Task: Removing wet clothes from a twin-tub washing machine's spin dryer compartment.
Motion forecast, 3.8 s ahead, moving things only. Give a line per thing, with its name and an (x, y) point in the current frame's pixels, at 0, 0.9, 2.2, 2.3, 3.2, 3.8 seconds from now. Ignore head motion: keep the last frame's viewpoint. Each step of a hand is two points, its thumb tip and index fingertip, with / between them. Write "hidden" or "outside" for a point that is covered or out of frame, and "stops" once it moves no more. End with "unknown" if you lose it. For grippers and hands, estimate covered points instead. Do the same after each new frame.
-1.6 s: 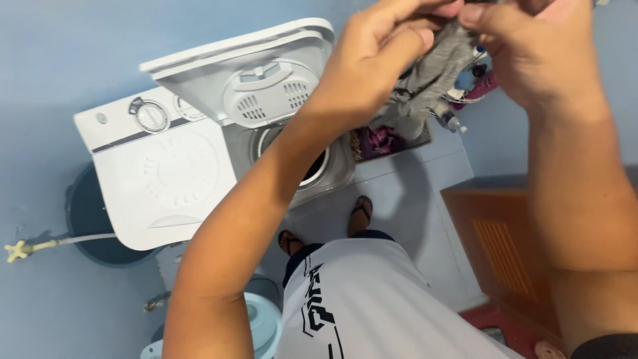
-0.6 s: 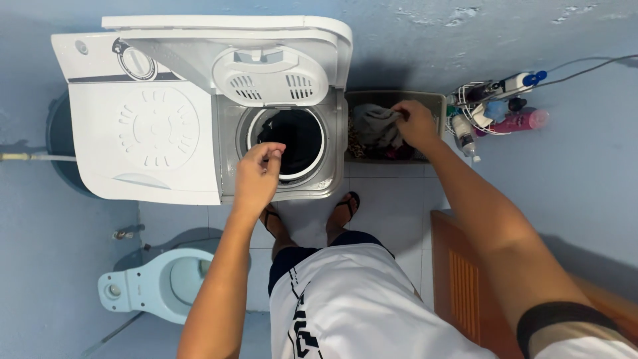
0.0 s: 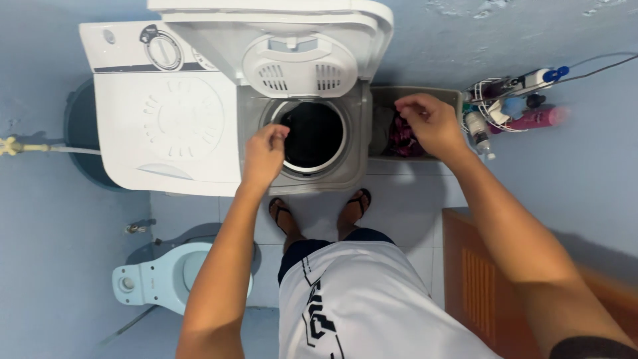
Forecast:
black garment with small white logo: (312, 135) (329, 131) (270, 135) (275, 129) (320, 145) (292, 165)
left hand: (279, 132)/(286, 130) (319, 139)/(320, 132) (317, 95)/(312, 88) (317, 74)/(309, 70) (265, 35)/(283, 44) (317, 88)/(303, 43)
right hand: (404, 110)/(399, 104) (342, 161)/(331, 152) (340, 152)/(361, 108) (325, 164)/(357, 104) (462, 88)/(461, 53) (353, 139)/(348, 127)

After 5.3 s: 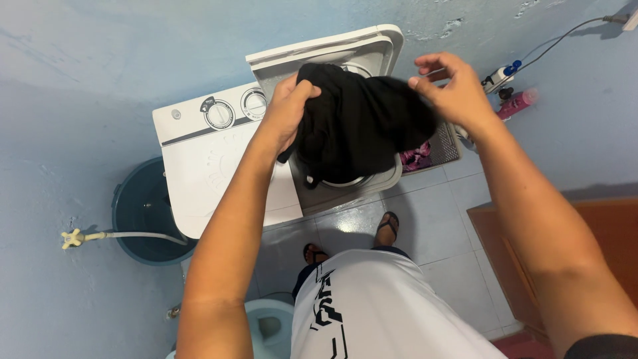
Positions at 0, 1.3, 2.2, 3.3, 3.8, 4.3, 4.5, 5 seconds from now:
black garment with small white logo: (357, 122) (465, 85) (441, 103) (417, 134) stops
left hand: (315, 91)/(326, 87) (405, 101)/(402, 96) (372, 123)/(372, 121) (316, 138)/(320, 138) (344, 163)/(339, 157) (341, 160)/(342, 154) (341, 157)/(343, 152) (337, 122)/(335, 123)
right hand: (413, 82)/(419, 63) (470, 89)/(484, 62) (447, 104)/(457, 86) (411, 104)/(404, 100) (373, 148)/(353, 132) (385, 142)/(372, 138) (382, 142)/(370, 138) (366, 144)/(361, 134)

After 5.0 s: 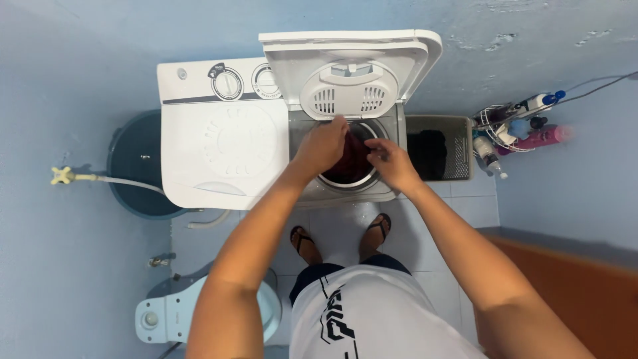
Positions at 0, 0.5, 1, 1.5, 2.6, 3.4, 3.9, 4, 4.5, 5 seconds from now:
maroon shorts with black waistband: (351, 157) (343, 149) (392, 137) (403, 179) (374, 109) (472, 175) (503, 140) (484, 141) (423, 148) (415, 147)
left hand: (344, 129)/(342, 130) (339, 50)/(342, 45) (303, 75)/(303, 73) (394, 150)/(394, 81) (245, 36)/(250, 46) (513, 137)/(510, 105) (416, 121)/(414, 117) (391, 126)/(390, 123) (344, 151)/(343, 149) (330, 148)/(334, 145)
right hand: (371, 156)/(368, 144) (374, 130)/(374, 118) (505, 39)/(501, 39) (406, 98)/(418, 120) (492, 80)/(498, 70) (487, 129)/(503, 102) (519, 135)/(529, 122) (494, 137)/(502, 124) (432, 134)/(438, 116) (417, 121)/(412, 115)

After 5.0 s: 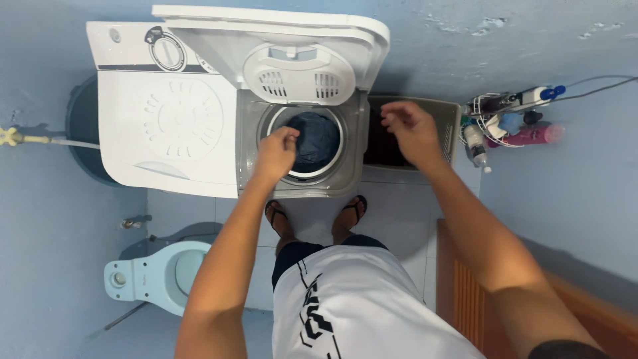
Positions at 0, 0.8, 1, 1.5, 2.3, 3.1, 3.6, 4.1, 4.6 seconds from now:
blue denim jeans: (314, 140) (314, 140) (314, 140) (323, 136) (311, 157) (304, 159) (323, 190) (288, 149) (300, 142)
left hand: (291, 137)/(296, 132) (350, 150)/(347, 143) (353, 144)/(348, 140) (333, 155)/(332, 152) (294, 118)/(297, 120) (249, 76)/(234, 67) (306, 146)/(279, 117) (230, 92)/(234, 70) (176, 63)/(190, 46)
right hand: (390, 115)/(385, 108) (370, 161)/(358, 150) (372, 162)/(362, 153) (364, 156)/(354, 147) (346, 175)/(338, 131) (381, 101)/(380, 96) (355, 127)/(359, 110) (382, 159)/(395, 134) (433, 126)/(447, 84)

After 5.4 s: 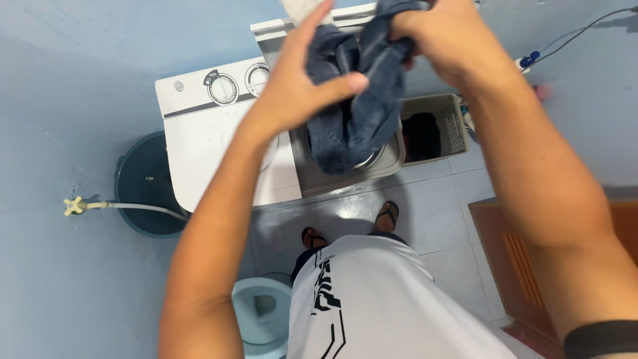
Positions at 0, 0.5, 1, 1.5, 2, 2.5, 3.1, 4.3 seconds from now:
blue denim jeans: (357, 95) (372, 80) (386, 67) (379, 66) (441, 88) (398, 119) (375, 120) (470, 144)
right hand: (399, 23)/(397, 21) (420, 99)/(421, 67) (351, 115)/(377, 81) (486, 51)/(443, 31) (508, 36)/(468, 21) (449, 54)/(429, 48) (385, 153)/(417, 108) (478, 137)/(493, 130)

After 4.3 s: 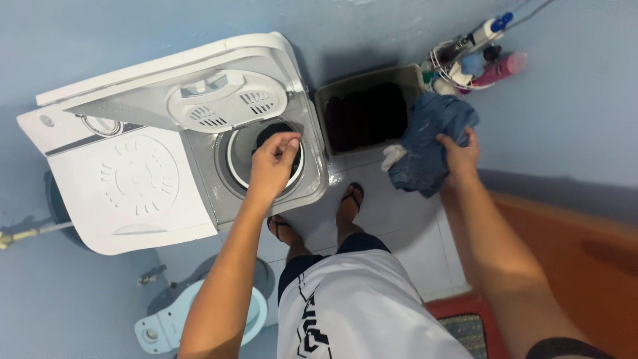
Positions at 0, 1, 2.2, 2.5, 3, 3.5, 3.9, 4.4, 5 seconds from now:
blue denim jeans: (431, 142) (368, 126) (337, 109) hidden hidden hidden hidden hidden hidden
long black garment: (273, 135) (273, 135) (273, 135) (273, 135) (273, 135) (277, 142) (282, 144) (275, 139) (191, 163)
left hand: (296, 143)/(298, 137) (294, 156)/(292, 151) (268, 166)/(269, 158) (265, 175)/(271, 161) (260, 174)/(263, 165) (253, 169)/(257, 162) (251, 168)/(254, 162) (256, 160)/(259, 155) (248, 152)/(248, 141)
right hand: (439, 136)/(459, 124) (367, 123)/(380, 102) (338, 143)/(333, 138) (293, 155)/(289, 147) (304, 141)/(299, 123) (310, 127)/(307, 111) (314, 126)/(317, 127) (301, 128)/(309, 120) (297, 89)/(296, 85)

